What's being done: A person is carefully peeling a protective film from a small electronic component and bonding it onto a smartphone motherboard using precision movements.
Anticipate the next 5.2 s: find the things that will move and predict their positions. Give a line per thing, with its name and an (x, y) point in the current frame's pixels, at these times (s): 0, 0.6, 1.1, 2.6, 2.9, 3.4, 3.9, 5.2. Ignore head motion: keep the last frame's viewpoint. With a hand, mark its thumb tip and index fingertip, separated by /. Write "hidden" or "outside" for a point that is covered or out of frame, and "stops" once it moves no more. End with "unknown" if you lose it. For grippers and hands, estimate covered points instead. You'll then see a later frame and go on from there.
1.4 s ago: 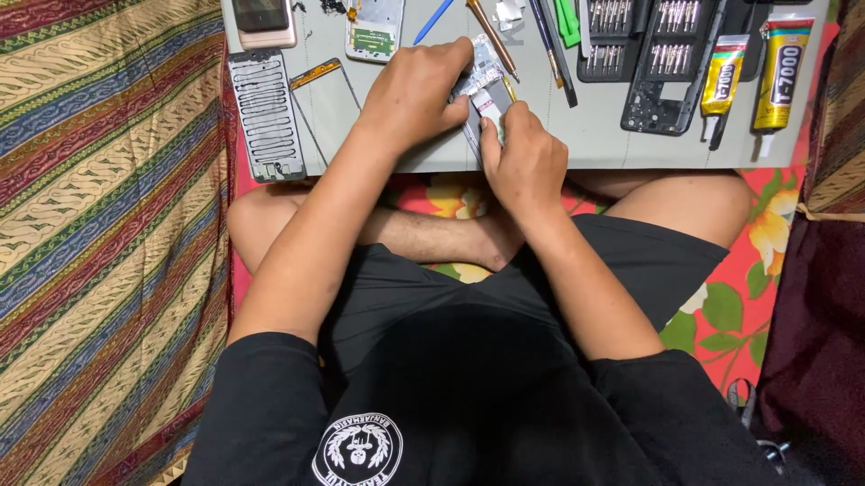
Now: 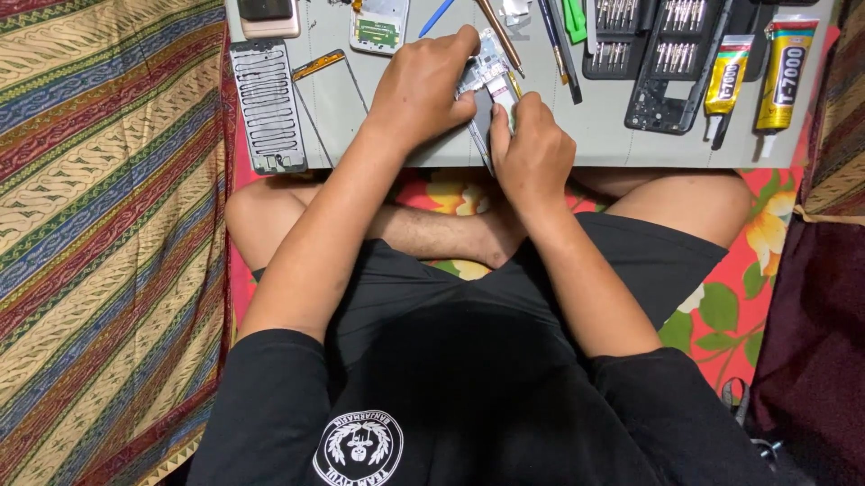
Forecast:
flat metal pry tool with label: (504, 101) (503, 102) (498, 105) (512, 111) (513, 109) (508, 106) (519, 92) (517, 39)
left hand: (462, 92)/(464, 49) (462, 95)/(465, 52) (461, 94)/(462, 50) (458, 103)/(456, 48) (457, 102)/(457, 57) (458, 99)/(458, 56) (453, 119)/(436, 60) (458, 120)/(434, 61)
right hand: (502, 108)/(520, 119) (500, 108)/(517, 112) (498, 110)/(514, 118) (473, 140)/(523, 99) (495, 122)/(525, 99) (502, 113)/(522, 102) (515, 103)/(535, 86) (487, 66)/(500, 53)

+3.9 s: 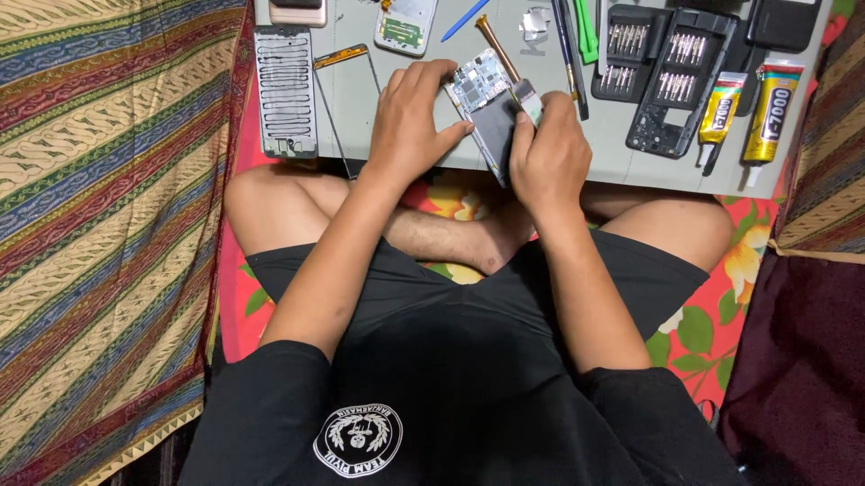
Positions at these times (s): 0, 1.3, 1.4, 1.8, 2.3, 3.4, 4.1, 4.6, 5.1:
opened smartphone with blue motherboard: (493, 113) (497, 117) (496, 118) (496, 120) (494, 121) (441, 48) (448, 109) (456, 111) (458, 112)
flat metal pry tool with label: (530, 105) (529, 57) (528, 56) (532, 55) (534, 51) (436, 194) (465, 211) (491, 225) (683, 66)
gold precision screwdriver: (497, 49) (497, 49) (497, 49) (497, 49) (497, 49) hidden hidden hidden (668, 54)
left hand: (463, 127)/(454, 68) (467, 128)/(451, 69) (467, 126)/(453, 73) (452, 95)/(443, 90) (460, 108)/(453, 96) (385, 27)/(384, 13) (435, 117)/(445, 81) (479, 154)/(453, 73) (473, 157)/(460, 71)
right hand: (525, 116)/(544, 102) (498, 79)/(512, 69) (500, 80)/(512, 69) (504, 82)/(507, 73) (507, 80)/(509, 72) (445, 203)/(458, 196) (449, 190)/(455, 181) (496, 242)/(484, 231) (660, 71)/(679, 71)

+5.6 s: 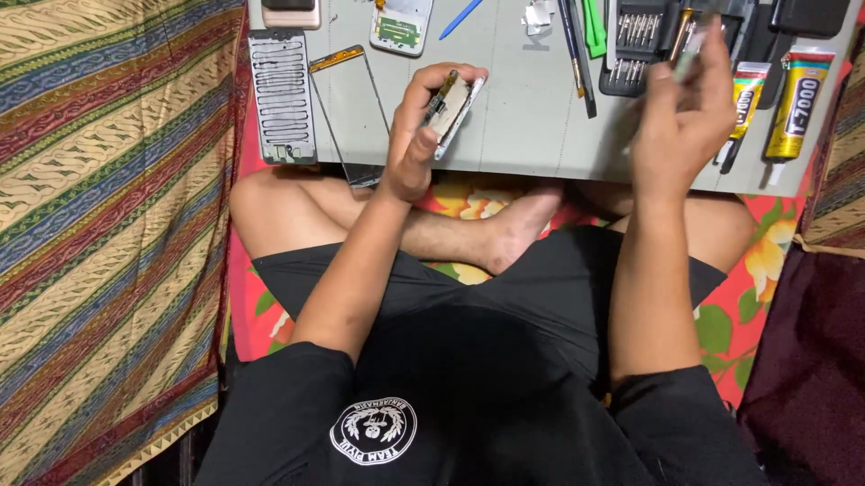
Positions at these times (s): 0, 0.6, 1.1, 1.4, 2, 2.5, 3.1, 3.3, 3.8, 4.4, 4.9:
opened smartphone with blue motherboard: (453, 112) (503, 135) (508, 127) (509, 125) (498, 119) (500, 120) (502, 124) (501, 127) (502, 132) (499, 133) (510, 129)
flat metal pry tool with label: (691, 51) (664, 75) (642, 125) (634, 114) (609, 115) (607, 122) (610, 131) (612, 134) (614, 133) (609, 135) (596, 122)
gold precision screwdriver: (680, 38) (674, 51) (668, 63) stops
left hand: (434, 135)/(468, 75) (483, 136)/(539, 118) (487, 119)/(545, 116) (486, 113)/(547, 121) (474, 95)/(537, 118) (473, 93)/(535, 118) (474, 98)/(535, 126) (475, 103)/(533, 128) (477, 108)/(533, 130) (463, 108)/(529, 130) (472, 104)/(525, 140)
right hand: (663, 75)/(710, 24) (600, 128)/(659, 12) (637, 129)/(614, 93) (613, 123)/(604, 91) (609, 114)/(596, 102) (607, 125)/(597, 112) (603, 133)/(589, 126) (593, 141)/(582, 132) (595, 132)/(581, 126) (582, 132)/(570, 124) (550, 121)/(546, 115)

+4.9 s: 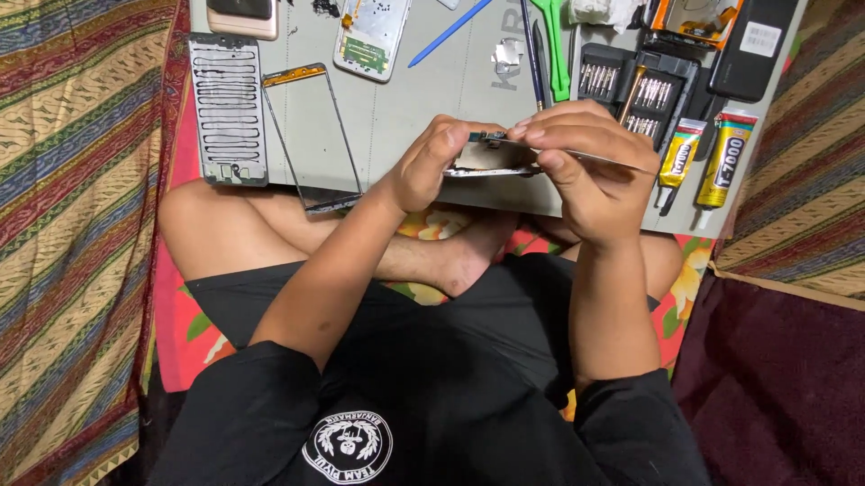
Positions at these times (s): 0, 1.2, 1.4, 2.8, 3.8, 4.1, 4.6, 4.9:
opened smartphone with blue motherboard: (492, 155) (528, 215) (529, 221) (531, 222) (516, 203) (514, 202) (520, 216) (520, 220)
flat metal pry tool with label: (578, 155) (631, 223) (632, 231) (633, 234) (607, 202) (607, 202) (617, 217) (617, 228)
left hand: (452, 127)/(503, 164) (495, 182)/(551, 219) (495, 185)/(550, 228) (500, 194)/(560, 219) (484, 178)/(542, 196) (488, 178)/(544, 190) (497, 181)/(551, 206) (499, 188)/(551, 213)
right hand: (536, 152)/(529, 144) (604, 225)/(586, 207) (602, 231)/(584, 212) (595, 223)/(579, 211) (573, 199)/(556, 193) (576, 198)/(559, 189) (584, 217)/(563, 205) (588, 230)/(567, 218)

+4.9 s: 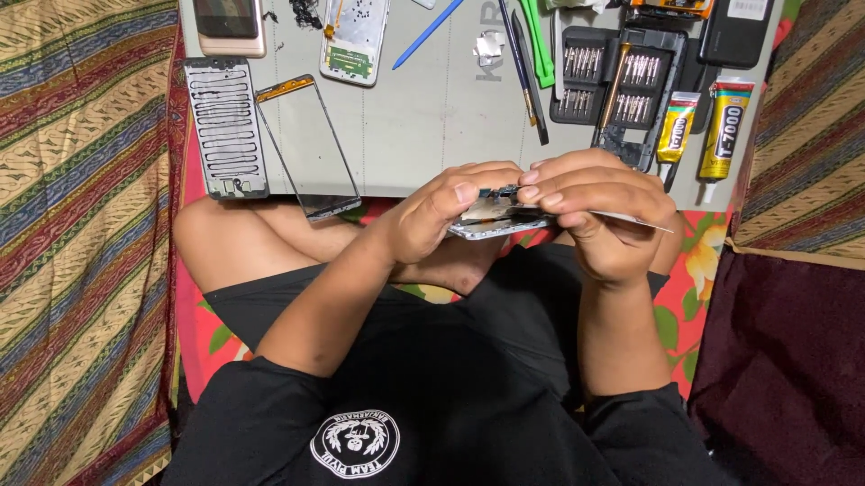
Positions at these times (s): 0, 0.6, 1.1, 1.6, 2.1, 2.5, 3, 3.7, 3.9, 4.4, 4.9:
opened smartphone with blue motherboard: (496, 213) (492, 201) (488, 157) (489, 151) stops
flat metal pry tool with label: (592, 215) (582, 229) (556, 194) (541, 185) (543, 187) (545, 186) (544, 172) (539, 162) (545, 157) stops
left hand: (471, 183)/(529, 204) (470, 183)/(529, 197) (470, 133)/(536, 137) (468, 134)/(508, 124) (474, 122)/(492, 128) (456, 142)/(485, 111) (452, 139)/(474, 123) (457, 135)/(478, 125) stops
right hand: (562, 219)/(544, 208) (542, 230)/(532, 213) (512, 184)/(506, 173) (515, 176)/(505, 177) (512, 181)/(504, 181) (507, 177)/(506, 177) (505, 161)/(502, 156) (502, 149)/(503, 144) (506, 146)/(511, 129) stops

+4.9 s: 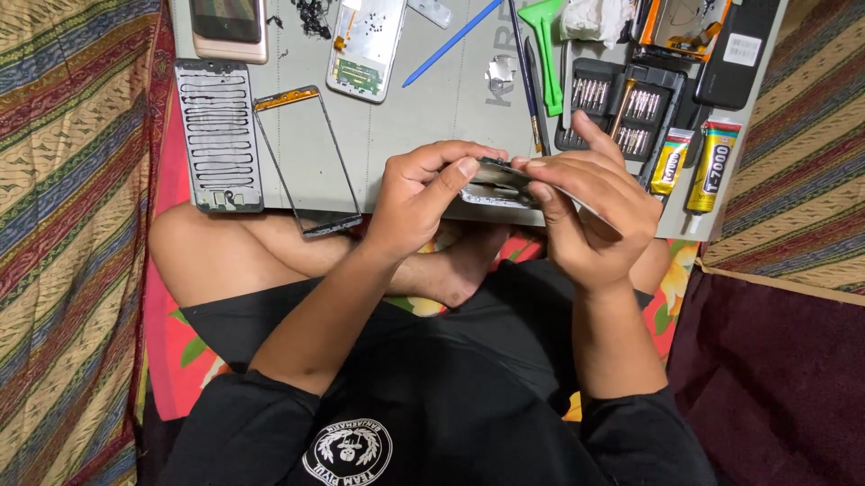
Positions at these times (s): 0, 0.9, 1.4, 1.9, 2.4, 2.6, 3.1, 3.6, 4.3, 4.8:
opened smartphone with blue motherboard: (497, 184) (500, 182) (500, 183) (500, 186) (498, 186) (498, 197) (484, 179) (486, 178) (503, 174) (522, 169)
flat metal pry tool with label: (562, 196) (565, 192) (565, 196) (571, 194) (568, 202) (615, 198) (548, 176) (543, 191) (563, 160) (573, 164)
left hand: (470, 167)/(493, 157) (471, 165)/(494, 155) (471, 167)/(492, 155) (473, 167)/(494, 158) (470, 165)/(491, 158) (473, 172)/(494, 170) (463, 153)/(467, 134) (486, 168)/(471, 173) (515, 161)/(503, 175) (533, 162)/(516, 170)
right hand: (523, 182)/(530, 168) (528, 176)/(536, 162) (528, 186)/(539, 172) (530, 180)/(538, 166) (529, 192)/(539, 176) (596, 190)/(605, 150) (514, 173)/(525, 160) (511, 182)/(522, 171) (528, 157)/(542, 146) (539, 158)/(551, 152)

